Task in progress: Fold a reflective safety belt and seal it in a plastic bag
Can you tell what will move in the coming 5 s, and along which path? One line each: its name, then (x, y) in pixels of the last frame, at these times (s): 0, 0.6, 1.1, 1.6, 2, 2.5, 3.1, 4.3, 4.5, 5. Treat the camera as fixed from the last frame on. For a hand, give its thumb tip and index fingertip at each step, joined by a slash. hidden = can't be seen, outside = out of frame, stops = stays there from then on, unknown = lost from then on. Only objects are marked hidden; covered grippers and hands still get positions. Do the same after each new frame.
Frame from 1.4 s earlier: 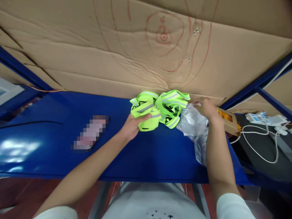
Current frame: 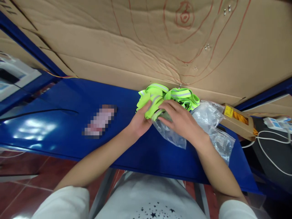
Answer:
neon green reflective belt: (152, 105) (156, 101) (155, 100) (170, 140) (167, 147) (168, 150) (167, 146) (176, 134) (173, 136) (168, 139)
clear zip plastic bag: (171, 130) (175, 131) (171, 125) (169, 119) (172, 123) (166, 125) (162, 121) (153, 118) (148, 120) (144, 125)
left hand: (153, 101)/(158, 100) (156, 101)/(160, 98) (154, 104)/(158, 94) (165, 140)/(170, 142) (164, 147)/(169, 150) (162, 154)/(172, 156) (159, 149)/(169, 150) (161, 143)/(176, 145) (158, 143)/(171, 128) (159, 140)/(168, 123)
right hand: (161, 116)/(158, 109) (162, 118)/(166, 89) (164, 115)/(158, 105) (178, 126)/(169, 118) (174, 136)/(171, 130) (177, 137)/(171, 135) (179, 135)/(176, 133) (174, 133)/(176, 125) (171, 136)/(173, 127) (166, 139)/(167, 129)

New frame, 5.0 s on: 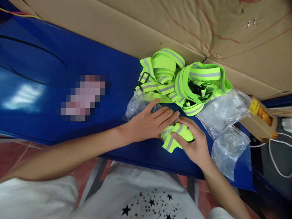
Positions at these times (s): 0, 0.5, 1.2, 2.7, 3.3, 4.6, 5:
neon green reflective belt: (176, 136) (177, 137) (178, 129) (168, 116) hidden (158, 135) (159, 136)
clear zip plastic bag: (145, 111) (148, 117) (149, 120) (163, 114) (179, 149) (158, 131) (160, 131)
left hand: (162, 131)/(179, 115) (162, 136)/(178, 118) (168, 133)/(183, 113) (193, 124)/(216, 109) (179, 167)/(214, 130) (167, 104)/(172, 108) (164, 103)/(170, 107)
right hand: (173, 134)/(177, 123) (172, 133)/(180, 125) (178, 123)/(183, 118) (185, 125)/(184, 122) (182, 159)/(172, 159) (186, 129)/(186, 119) (187, 129)/(187, 133)

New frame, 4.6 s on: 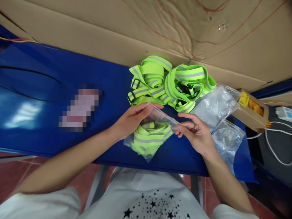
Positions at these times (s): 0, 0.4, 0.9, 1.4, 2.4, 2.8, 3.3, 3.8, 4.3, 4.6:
neon green reflective belt: (151, 136) (153, 137) (155, 142) (157, 147) (161, 156) (161, 162) (163, 164) (113, 64) (87, 53) (89, 59)
clear zip plastic bag: (151, 132) (153, 132) (155, 136) (156, 142) (160, 151) (161, 157) (163, 159) (112, 52) (86, 44) (87, 55)
left hand: (156, 106)/(162, 109) (153, 105)/(160, 109) (157, 109)/(164, 112) (161, 115)/(167, 116) (170, 137)/(173, 120) (171, 150)/(175, 121) (172, 159)/(173, 120) (117, 69)/(95, 43) (135, 70)/(130, 47) (188, 105)/(191, 100)
right hand: (178, 127)/(178, 118) (179, 128)/(180, 131) (177, 127)/(178, 129) (175, 129)/(176, 132) (172, 132)/(173, 134) (170, 134)/(171, 136) (172, 133)/(170, 132) (220, 110)/(213, 106) (207, 110)/(201, 105) (225, 86)/(213, 82)

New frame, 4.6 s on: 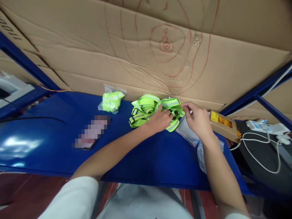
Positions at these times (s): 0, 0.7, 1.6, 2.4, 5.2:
neon green reflective belt with black buckle: (172, 111) (163, 107) (170, 103) (162, 112) (157, 138)
left hand: (170, 122)/(173, 119) (165, 122)/(153, 118) (134, 92)/(132, 87) (139, 103)/(152, 95) (95, 58)/(110, 45)
right hand: (185, 108)/(180, 107) (168, 114)/(166, 104) (204, 107)/(203, 103) (174, 109)/(175, 104) unknown

